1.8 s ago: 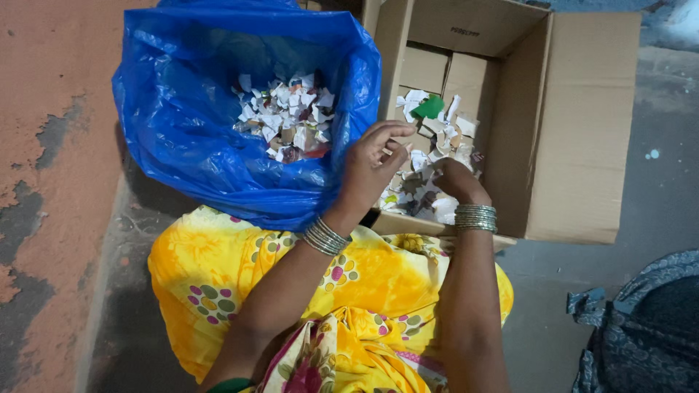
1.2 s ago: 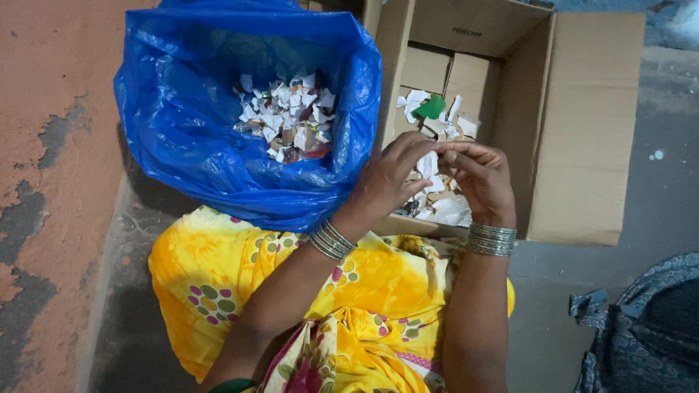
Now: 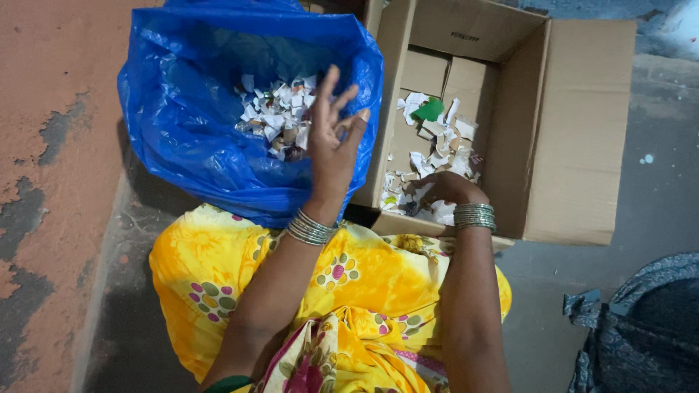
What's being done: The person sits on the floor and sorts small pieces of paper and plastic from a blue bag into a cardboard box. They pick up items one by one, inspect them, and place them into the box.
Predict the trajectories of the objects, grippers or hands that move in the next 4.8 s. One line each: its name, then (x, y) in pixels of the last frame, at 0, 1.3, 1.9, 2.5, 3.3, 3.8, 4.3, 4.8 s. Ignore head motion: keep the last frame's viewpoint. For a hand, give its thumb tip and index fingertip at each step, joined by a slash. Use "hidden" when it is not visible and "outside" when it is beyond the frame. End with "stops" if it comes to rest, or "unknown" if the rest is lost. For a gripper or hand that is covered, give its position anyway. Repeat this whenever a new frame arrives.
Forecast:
red square card scrap: hidden hidden hidden (409, 144) (272, 101) stops
red and brown card scrap: hidden hidden hidden hidden hidden (429, 146) (429, 152) (320, 84)
left hand: (367, 115)/(334, 71) (337, 99)/(303, 69) (343, 108)/(323, 76) (411, 156)/(408, 138) (332, 99)/(276, 70) (403, 154)/(409, 130) (411, 153)/(415, 157) (308, 106)/(337, 89)
right hand: (426, 203)/(417, 186) (439, 148)/(435, 139) (388, 140)/(393, 127) (422, 142)/(424, 136) (436, 173)/(429, 154) (449, 145)/(443, 138) (448, 143)/(434, 143) (465, 155)/(465, 152)

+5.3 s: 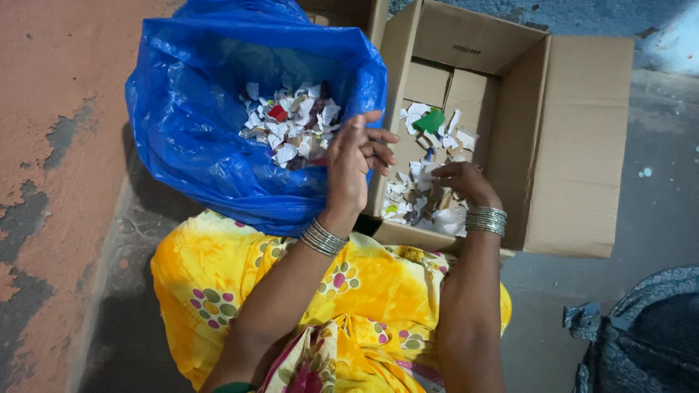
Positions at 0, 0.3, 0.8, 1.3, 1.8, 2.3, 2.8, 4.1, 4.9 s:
white and tan card scrap: hidden (434, 161) (424, 164) (372, 116) hidden hidden hidden hidden hidden
corrugated cardboard strip: hidden hidden hidden (437, 172) (441, 189) (421, 152) hidden hidden hidden
left hand: (355, 122)/(378, 118) (422, 170)/(423, 148) (420, 168)/(422, 160) (372, 129)/(361, 104) (423, 173)/(418, 157) (400, 148)/(400, 145) (400, 143)/(384, 110) (378, 152)/(377, 132) (370, 145)/(379, 129)
right hand: (438, 183)/(432, 174) (446, 173)/(445, 161) (446, 179)/(446, 154) (447, 177)/(444, 148) (440, 177)/(439, 161) (451, 158)/(453, 148) (448, 156)/(451, 148) (431, 151)/(428, 141) (425, 156)/(426, 149)

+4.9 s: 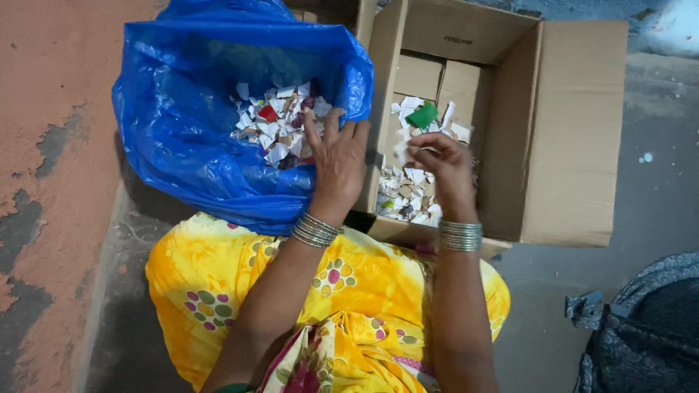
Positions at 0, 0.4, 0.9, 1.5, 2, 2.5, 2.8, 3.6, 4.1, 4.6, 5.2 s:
green plastic scrap: (422, 115) (422, 115) (422, 115) (422, 115) (424, 134) (426, 161) (429, 164) (443, 154) (434, 153) (443, 150) (428, 154)
blue printed wrapper scrap: hidden hidden hidden hidden hidden (421, 170) (417, 171) (304, 121) (306, 133) stops
dark blue plastic scrap: hidden hidden hidden hidden hidden hidden (429, 190) (433, 177) (423, 179) (315, 82) (260, 112)
left hand: (357, 141)/(365, 124) (341, 124)/(346, 107) (402, 151)/(391, 146) (322, 107)/(312, 81) (331, 115)/(326, 98) (400, 175)/(405, 153) (409, 175)/(407, 146) (326, 119)/(310, 96) (415, 182)/(421, 172) (322, 121)/(318, 104) (408, 166)/(400, 161)
right hand: (414, 150)/(414, 143) (413, 147)/(414, 139) (417, 149)/(420, 140) (417, 137)/(416, 118) (406, 147)/(406, 143) (437, 169)/(433, 153) (437, 170)/(433, 153) (447, 157)/(441, 147) (437, 156)/(435, 146) (445, 155)/(442, 148) (439, 156)/(435, 147)

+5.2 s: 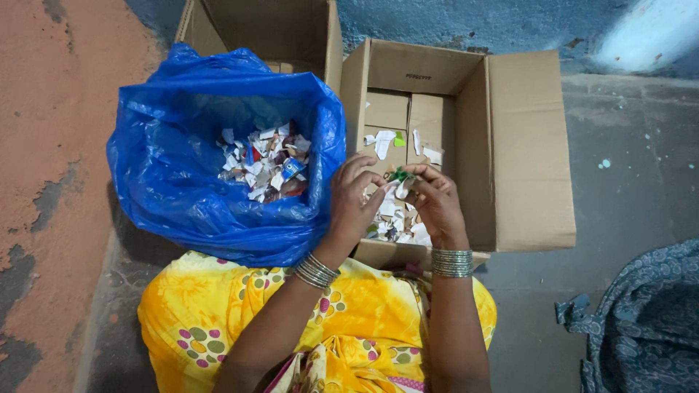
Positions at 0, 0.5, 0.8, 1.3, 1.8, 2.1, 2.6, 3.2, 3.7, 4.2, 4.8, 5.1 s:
green plastic scrap: (401, 176) (409, 189) (405, 196) (411, 184) (411, 185) (417, 183) (415, 185) (429, 180) (428, 182) (411, 187) (410, 189) (406, 190)
pale pink paper scrap: (395, 189) (388, 183) (392, 183) (389, 182) (385, 183) (388, 187) (388, 188) (365, 170) hidden hidden hidden hidden
tiny white paper scrap: hidden hidden hidden hidden hidden hidden hidden hidden hidden (404, 192) (344, 152) hidden
left hand: (387, 189)/(379, 185) (380, 184)/(378, 185) (383, 184)/(382, 182) (387, 186)/(380, 179) (379, 184)/(383, 179) (376, 181)/(379, 179) (374, 181)/(378, 181) (361, 169)/(364, 167) (300, 146)/(271, 121) (395, 205)/(394, 182) (342, 158)/(340, 156) (325, 152)/(308, 123)
right hand: (414, 178)/(410, 170) (417, 171)/(410, 179) (409, 181)/(398, 177) (398, 187)/(398, 179) (400, 188)/(399, 180) (403, 186)/(405, 176) (411, 179)/(404, 177) (411, 179)/(414, 175) (414, 176)/(413, 175) (425, 168)/(407, 178) (422, 166)/(405, 180) (431, 159)/(396, 181)

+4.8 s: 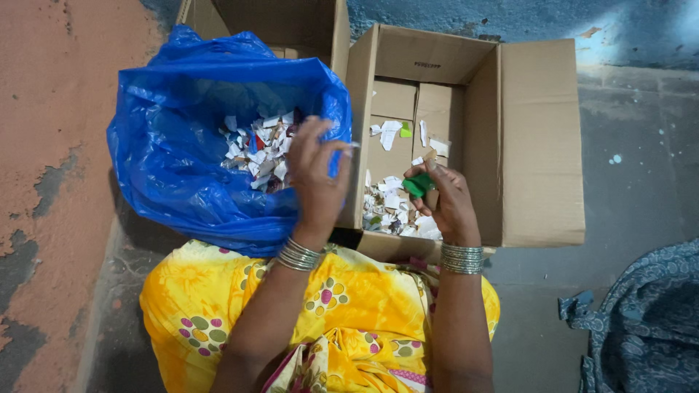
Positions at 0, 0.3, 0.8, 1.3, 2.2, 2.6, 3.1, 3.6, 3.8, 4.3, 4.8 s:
green plastic scrap: (417, 184) (414, 185) (407, 189) (402, 186) (371, 168) (309, 131) (297, 132) stops
white card scrap with brown back: hidden hidden hidden hidden (423, 197) (410, 195) (399, 189) (391, 182) (390, 180) (396, 180) (399, 180)
left hand: (349, 151)/(347, 149) (332, 145)/(315, 115) (400, 190)/(394, 175) (391, 178)/(388, 179) (359, 157)/(359, 162) (341, 149)/(308, 115) (391, 191)/(387, 185) (384, 182)/(379, 183) (383, 180)/(378, 180) (384, 183)/(377, 183) (386, 182)/(381, 175)
right hand: (431, 161)/(412, 175) (440, 155)/(404, 176) (437, 157)/(394, 175) (423, 166)/(396, 171) (417, 174)/(408, 175) (439, 156)/(405, 154) (410, 174)/(397, 156) (404, 181)/(406, 170) (401, 185)/(402, 173) (418, 174)/(415, 165) (419, 173)/(417, 163)

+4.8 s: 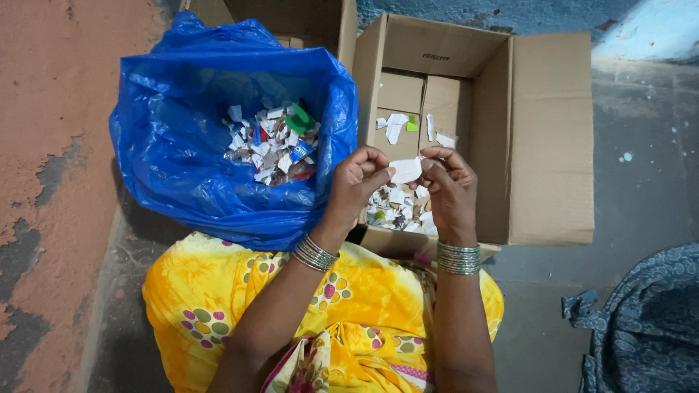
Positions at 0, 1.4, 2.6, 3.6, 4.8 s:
right hand: (427, 164)/(425, 153) (418, 168)/(419, 163) (407, 180)/(412, 177) (418, 182)/(424, 176) (419, 172)/(427, 174)

